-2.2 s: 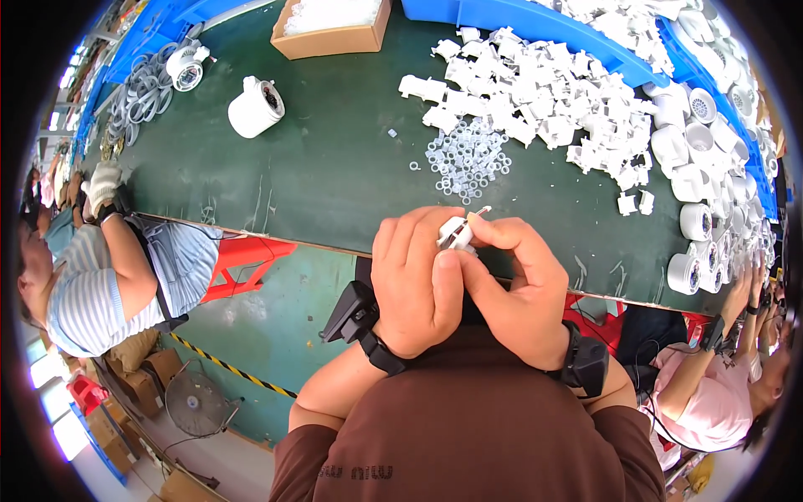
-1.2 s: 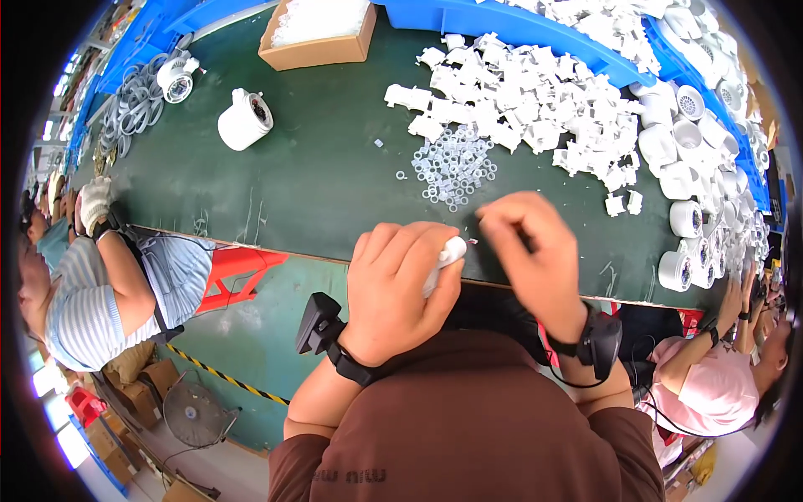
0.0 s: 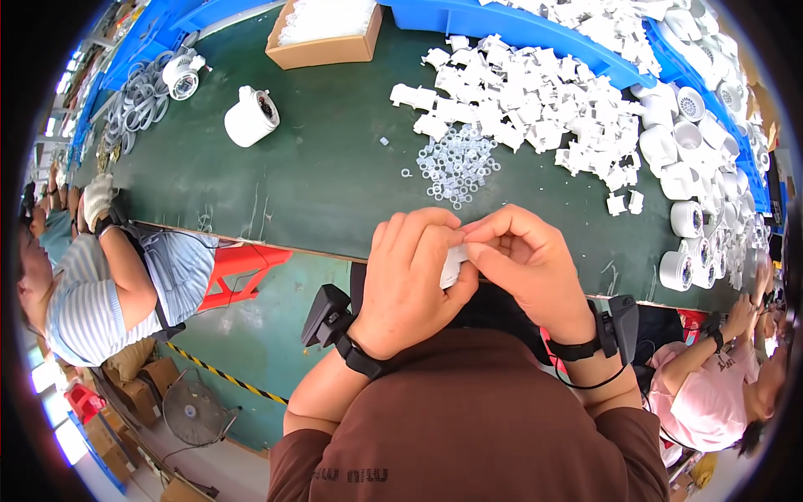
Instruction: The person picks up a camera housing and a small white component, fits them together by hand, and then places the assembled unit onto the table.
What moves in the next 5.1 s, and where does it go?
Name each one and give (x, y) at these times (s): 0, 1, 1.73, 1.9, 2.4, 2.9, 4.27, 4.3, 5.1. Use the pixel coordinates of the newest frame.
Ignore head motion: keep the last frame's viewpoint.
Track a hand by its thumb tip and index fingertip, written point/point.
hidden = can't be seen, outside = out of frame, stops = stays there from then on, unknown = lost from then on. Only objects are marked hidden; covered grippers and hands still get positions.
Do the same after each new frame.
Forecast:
white camera housing: (449, 266) (257, 154) (246, 96) stops
white camera housing: (686, 218) (686, 218) (690, 216) (613, 227) (450, 260) (456, 262) (475, 283) (475, 283) (431, 255)
small white plastic cover: (457, 252) (279, 130) hidden hidden hidden hidden hidden hidden hidden
small white plastic cover: (616, 203) (616, 203) (616, 203) (616, 203) (616, 203) (616, 203) (499, 232) (497, 231) (478, 242)
left hand: (463, 259)/(460, 236) (270, 185)/(227, 164) (352, 204)/(340, 170) (433, 248)/(440, 209) (462, 275)/(465, 221) (452, 247)/(458, 233) (482, 265)/(488, 253) (481, 265)/(486, 252) (435, 235)/(435, 217)
right hand: (474, 250)/(468, 242) (634, 218)/(654, 200) (672, 222)/(701, 211) (592, 259)/(634, 212) (486, 275)/(487, 213) (478, 248)/(477, 240) (500, 248)/(494, 213) (498, 248)/(491, 211) (477, 262)/(475, 221)

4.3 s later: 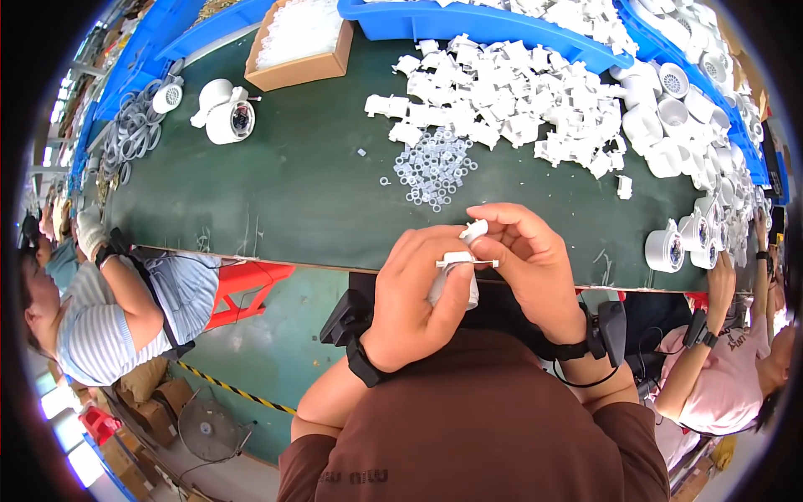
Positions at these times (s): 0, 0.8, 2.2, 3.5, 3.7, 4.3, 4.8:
white camera housing: (454, 284) (412, 260) (433, 263) (424, 267) (419, 270) (238, 151) (238, 151)
white camera housing: (664, 250) (664, 250) (664, 250) (664, 250) (664, 250) (662, 249) (469, 247)
small white plastic cover: (474, 231) (454, 243) (448, 246) (436, 248) (435, 253) (219, 176) (219, 176)
small translucent ring: hidden hidden (472, 164) (441, 240) (440, 247) hidden hidden
left hand: (462, 266)/(467, 252) (415, 239)/(414, 222) (445, 256)/(443, 232) (437, 255)/(431, 239) (436, 260)/(428, 248) (331, 211)/(279, 178) (472, 266)/(462, 208)
right hand: (479, 247)/(469, 211) (458, 263)/(453, 223) (484, 169)/(482, 157) (456, 243)/(445, 227) (451, 247)/(438, 231) (649, 255)/(680, 240) (467, 289)/(487, 232)

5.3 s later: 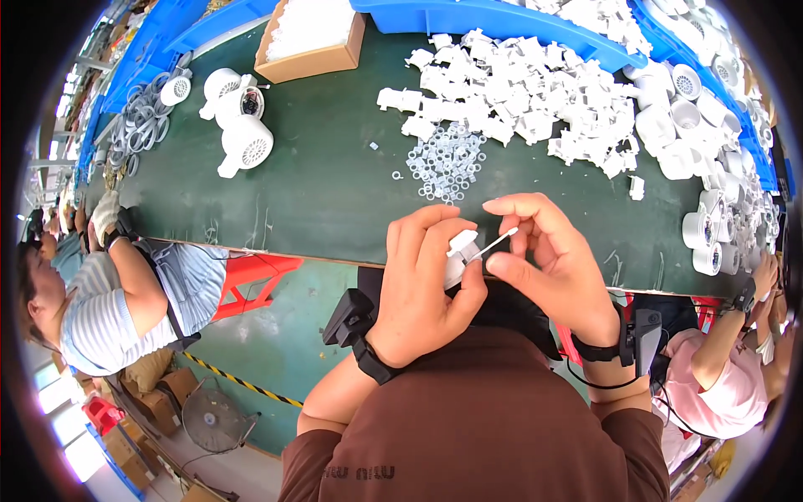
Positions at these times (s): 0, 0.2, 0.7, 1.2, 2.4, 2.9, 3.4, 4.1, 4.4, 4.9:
white camera housing: (454, 264) (453, 265) (470, 265) (459, 264) (419, 267) (422, 261) (418, 272) (420, 263) stops
small white plastic cover: (636, 187) (636, 187) (636, 187) (638, 181) (478, 255) (443, 241) (425, 260) (441, 245) (438, 249) (429, 253)
left hand: (470, 262)/(470, 227) (460, 252)/(462, 231) (466, 253)/(466, 240) (449, 244)/(457, 239) (429, 242)/(429, 234) (432, 252)/(438, 219) (435, 267)/(432, 236) (438, 255)/(432, 231) (443, 259)/(438, 230) (440, 255)/(432, 236)
right hand: (498, 260)/(488, 217) (484, 255)/(479, 239) (482, 255)/(477, 246) (632, 179)/(641, 171) (486, 269)/(469, 231) (447, 264)/(449, 227) (453, 274)/(441, 245) (483, 221)/(479, 219) (463, 254)/(450, 245) (447, 244)/(440, 234)

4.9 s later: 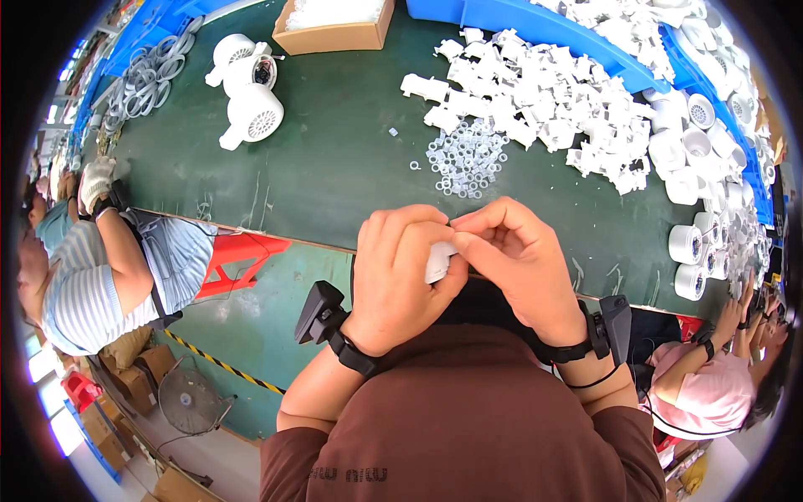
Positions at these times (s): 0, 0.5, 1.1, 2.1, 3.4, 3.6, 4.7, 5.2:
white camera housing: (438, 261) (429, 263) (246, 103) stops
white camera housing: (690, 282) (690, 282) (690, 282) (622, 277) (454, 259) (459, 263) (456, 264) (451, 266)
left hand: (451, 252)/(449, 232) (439, 253)/(439, 241) (253, 97)/(236, 71) (393, 210)/(396, 159) (453, 244)/(462, 230) (463, 247)/(468, 232) (466, 244)/(470, 238) (459, 244)/(462, 238)
right hand: (462, 242)/(456, 231) (462, 239)/(449, 230) (702, 233)/(724, 227) (624, 279)/(653, 258) (483, 253)/(483, 244) (482, 246)/(484, 237) (485, 95)/(483, 86) (564, 172)/(561, 154)

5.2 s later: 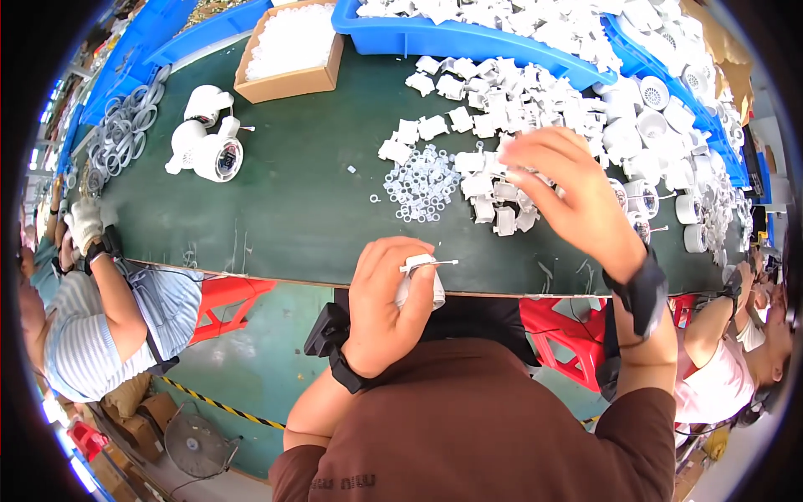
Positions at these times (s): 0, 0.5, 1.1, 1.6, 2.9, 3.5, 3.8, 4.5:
white camera housing: (422, 287) (422, 289) (437, 319) (422, 311) (417, 284) (408, 288) (411, 290) (424, 286)
small white plastic cover: (506, 221) (518, 213) (468, 267) (451, 270) (425, 264) (408, 264) (428, 267) (434, 270)
left hand: (424, 267)/(428, 260) (418, 268)/(424, 262) (431, 275)/(456, 271) (417, 279)/(434, 277) (430, 283)/(424, 246) (411, 276)/(408, 255) (425, 279)/(425, 256) (436, 277)/(433, 253)
right hand: (518, 182)/(513, 167) (515, 223)/(513, 203) (485, 268)/(468, 254) (456, 283)/(440, 251) (432, 287)/(432, 253) (489, 241)/(488, 233) (506, 203)/(502, 195) (459, 269)/(448, 256)

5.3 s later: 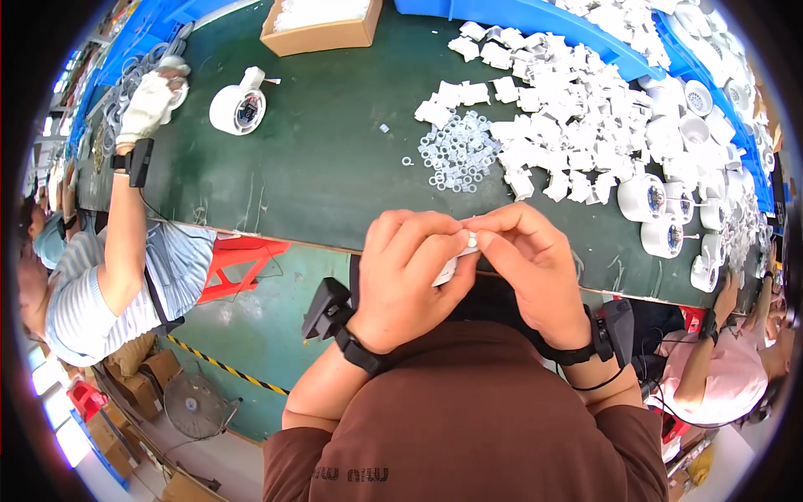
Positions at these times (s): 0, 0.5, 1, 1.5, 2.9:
white camera housing: (447, 266) (270, 114) (278, 104) stops
white camera housing: (641, 197) (640, 195) (495, 263) (449, 262) (453, 276)
small white plastic cover: (464, 245) (285, 87) (300, 75) stops
small white plastic cover: (518, 183) (518, 183) (518, 183) (518, 183) (495, 213)
left hand: (455, 253)/(457, 241) (338, 186)/(290, 130) (496, 297)/(482, 201) (467, 268)/(463, 220) (459, 249)/(459, 239)
right hand: (481, 241)/(469, 228) (618, 210)/(661, 180) (510, 266)/(493, 248) (482, 259)/(477, 244) (505, 226)/(499, 193)

